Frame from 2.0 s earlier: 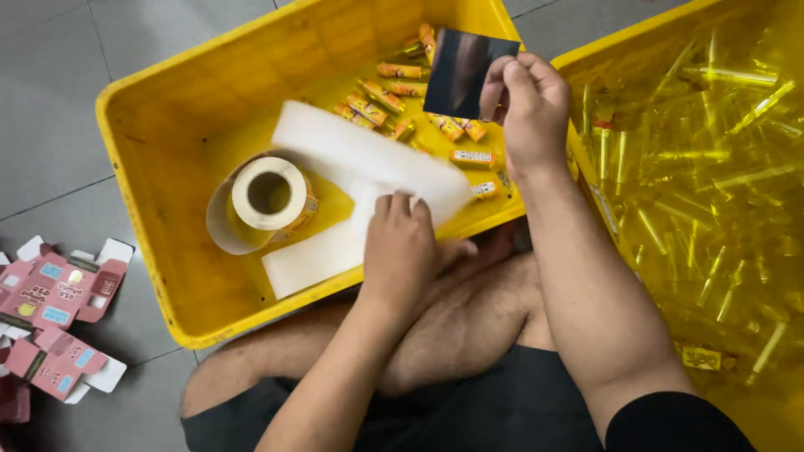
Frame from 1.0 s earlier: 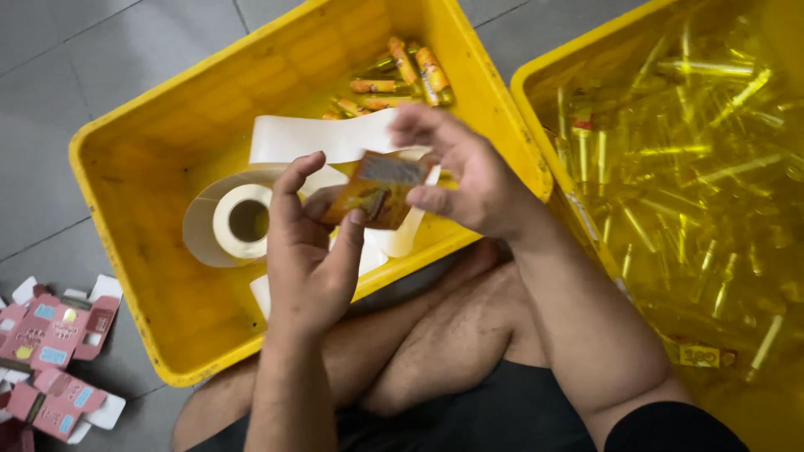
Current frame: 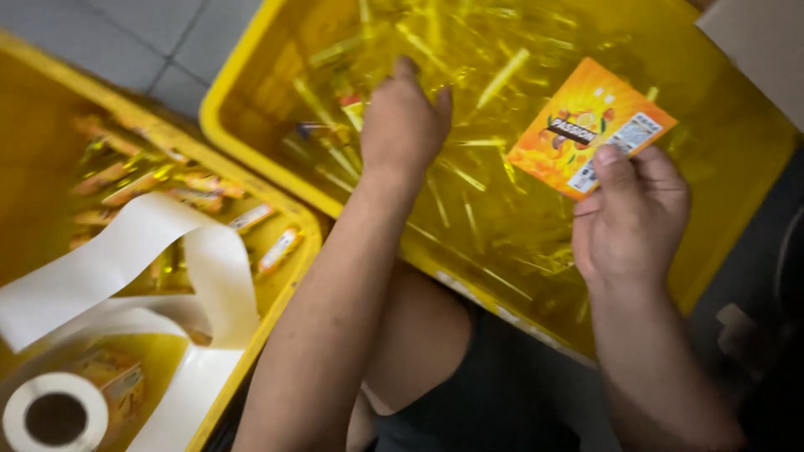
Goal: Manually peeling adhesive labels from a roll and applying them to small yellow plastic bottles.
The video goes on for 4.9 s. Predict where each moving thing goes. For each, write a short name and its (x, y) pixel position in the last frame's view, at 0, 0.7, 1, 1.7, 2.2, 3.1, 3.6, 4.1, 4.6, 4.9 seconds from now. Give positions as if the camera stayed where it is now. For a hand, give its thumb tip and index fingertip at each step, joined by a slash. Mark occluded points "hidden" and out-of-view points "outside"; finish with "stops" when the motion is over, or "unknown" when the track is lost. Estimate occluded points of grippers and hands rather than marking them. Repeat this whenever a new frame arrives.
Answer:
orange Passion label: (588, 129) (507, 157) (245, 310) outside outside outside outside outside stops
small yellow plastic bottle: hidden (345, 137) (104, 381) outside outside outside outside outside outside outside
left hand: (443, 92)/(406, 75) (377, 138)/(315, 97) (90, 431)/(63, 449) outside outside outside outside outside outside outside
right hand: (605, 158)/(609, 135) (527, 179)/(525, 159) (269, 322)/(261, 293) outside outside outside outside outside outside outside

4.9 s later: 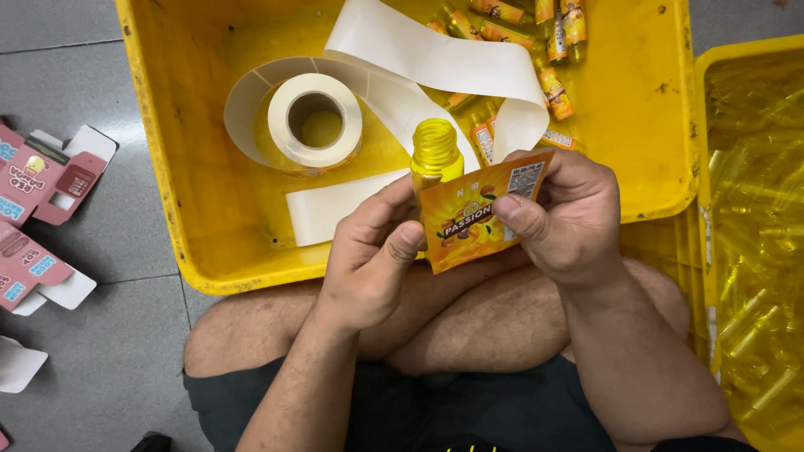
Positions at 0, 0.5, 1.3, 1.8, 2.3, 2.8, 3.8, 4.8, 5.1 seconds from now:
orange Passion label: (480, 212) (471, 206) (465, 213) (443, 223) (445, 225) (448, 221) (459, 236) (406, 199) (403, 212)
small yellow plastic bottle: (437, 182) (432, 182) (424, 197) (411, 219) (410, 219) (421, 211) (445, 227) (401, 208) (393, 215)
left hand: (420, 227)/(433, 165) (460, 288)/(435, 165) (446, 253)/(430, 167) (330, 231)/(423, 192) (351, 235)/(426, 203) (418, 231)/(420, 155) (438, 267)/(448, 218) (371, 228)/(369, 174) (387, 223)/(360, 198)
right hand: (507, 204)/(508, 189) (513, 193)/(503, 188) (498, 196)/(497, 198) (472, 203)/(464, 212) (470, 205)/(468, 218) (480, 196)/(474, 210) (480, 213)/(472, 231) (426, 237)/(425, 183) (425, 244)/(422, 184)

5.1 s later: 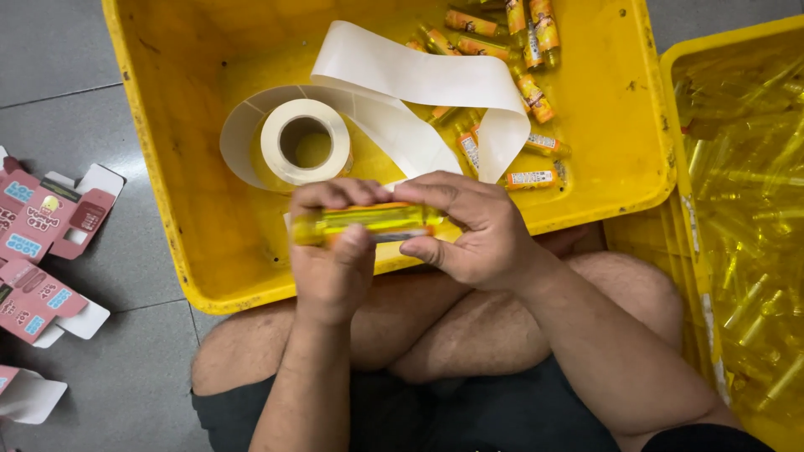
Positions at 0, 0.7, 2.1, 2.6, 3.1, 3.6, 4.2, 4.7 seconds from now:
orange Passion label: (377, 218) (469, 41) stops
small yellow plastic bottle: (368, 222) (469, 41) stops
label roll's white backing strip: (431, 79) (431, 79) (373, 152) (394, 146) (358, 196) (374, 214) (394, 237) (424, 239)
left hand: (362, 230)/(338, 209) (384, 189)/(351, 149) (294, 181)/(240, 179) (374, 173)/(349, 163) (244, 186)/(179, 174) (255, 163)/(265, 163) (347, 266)/(364, 251) (423, 313)/(422, 234)
right hand: (401, 248)/(393, 191) (487, 110)/(534, 46) (401, 220)/(408, 209) (389, 214)/(396, 222) (426, 196)/(419, 186) (439, 207)/(441, 154) (471, 182)/(452, 181) (448, 152)/(447, 175)

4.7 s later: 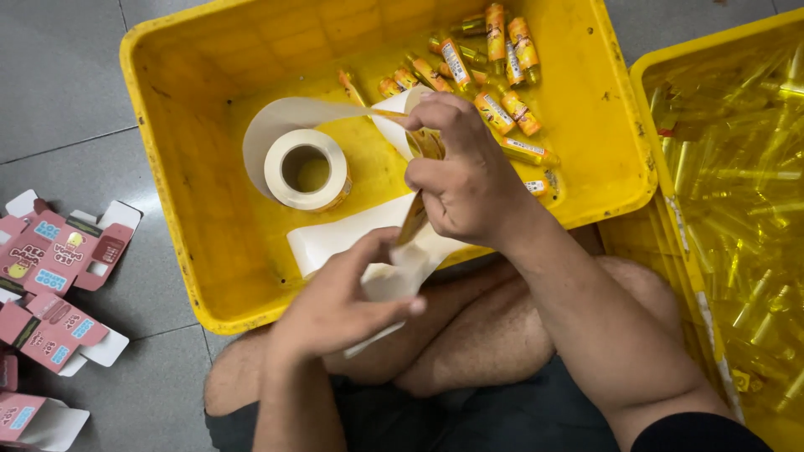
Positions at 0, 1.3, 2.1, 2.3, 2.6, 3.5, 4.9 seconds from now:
label roll's white backing strip: (402, 245) (376, 198) (380, 203) (352, 186) (269, 249) stops
orange Passion label: (417, 207) (384, 204) (455, 150) (520, 115) (388, 217) outside (576, 174)
left hand: (409, 317)/(406, 242) (399, 241)/(404, 243) (353, 257)/(345, 202) (314, 252)/(256, 198) (415, 276)/(366, 206) outside (357, 258)/(337, 199)
right hand: (418, 164)/(420, 185) (409, 231)/(400, 220) (492, 128)/(490, 135) (549, 102)/(548, 119) (385, 253)/(397, 230) outside (560, 230)/(603, 182)

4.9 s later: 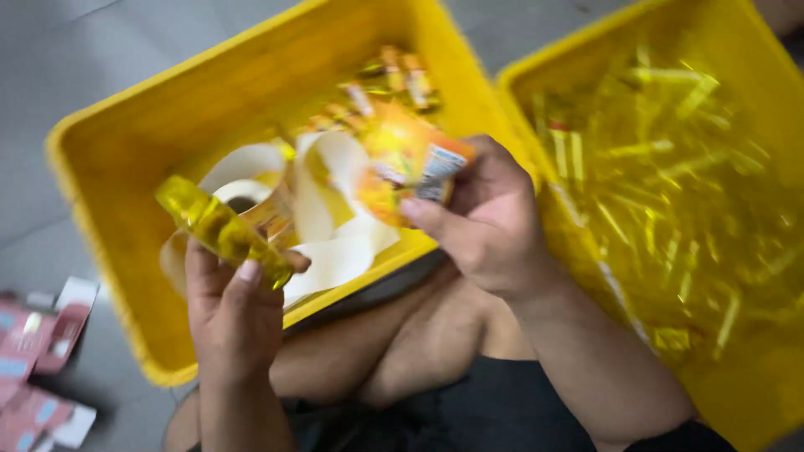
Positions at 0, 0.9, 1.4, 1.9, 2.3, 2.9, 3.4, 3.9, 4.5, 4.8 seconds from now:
orange Passion label: (412, 166) (301, 233) (304, 231) (298, 233) (296, 235) (281, 241) (271, 252) (272, 242) (267, 251) (266, 251)
small yellow plastic bottle: (226, 232) (227, 230) (247, 227) (253, 229) (256, 231) (253, 238) (255, 248) (240, 240) stops
left hand: (254, 270)/(228, 219) (228, 251)/(221, 209) (243, 251)/(237, 208) (247, 254)/(241, 209) (249, 256)/(244, 212) (247, 263)/(244, 213) (245, 272)/(252, 220) (275, 292)/(244, 213) (197, 262)/(264, 238) (247, 256)/(260, 227)
right hand: (414, 217)/(433, 169) (304, 224)/(306, 221) (302, 218)/(305, 217) (297, 222)/(298, 221) (297, 224)/(297, 222) (285, 230)/(286, 230) (271, 228)/(272, 241) (280, 219)/(283, 233) (264, 228)/(275, 246) (260, 234)/(274, 249)

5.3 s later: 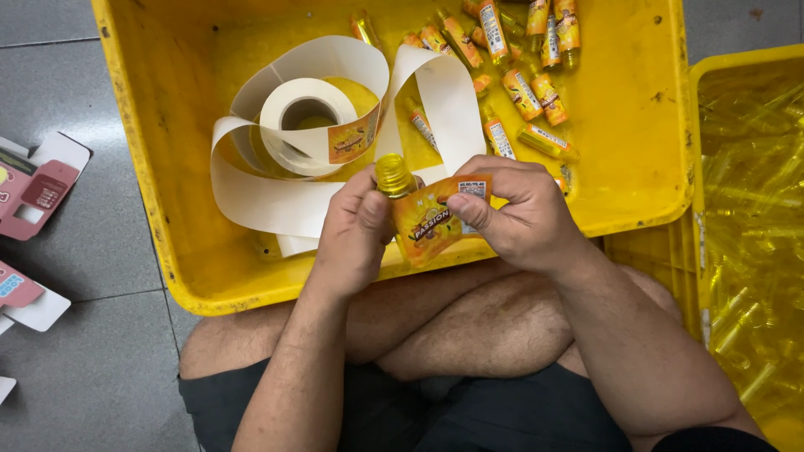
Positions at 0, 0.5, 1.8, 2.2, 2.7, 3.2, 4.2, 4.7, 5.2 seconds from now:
orange Passion label: (438, 216) (439, 219) (436, 226) (439, 223) (442, 225) (452, 222) (411, 201) (404, 201) (475, 78)
small yellow plastic bottle: (403, 203) (406, 210) (412, 212) (417, 211) (427, 218) (437, 219) (401, 210) (394, 208) (471, 74)
left hand: (375, 192)/(410, 186) (365, 195)/(409, 193) (326, 234)/(428, 191) (431, 257)/(433, 186) (436, 257)/(434, 177) (434, 250)/(431, 196) (395, 225)/(370, 198) (407, 221)/(381, 213) (365, 183)/(326, 138)
right hand: (453, 196)/(451, 217) (453, 195)/(452, 217) (450, 201)/(445, 220) (456, 205)/(449, 221) (448, 218)/(451, 220) (437, 246)/(453, 210) (429, 236)/(436, 180) (441, 215)/(434, 184) (506, 108)/(514, 86)

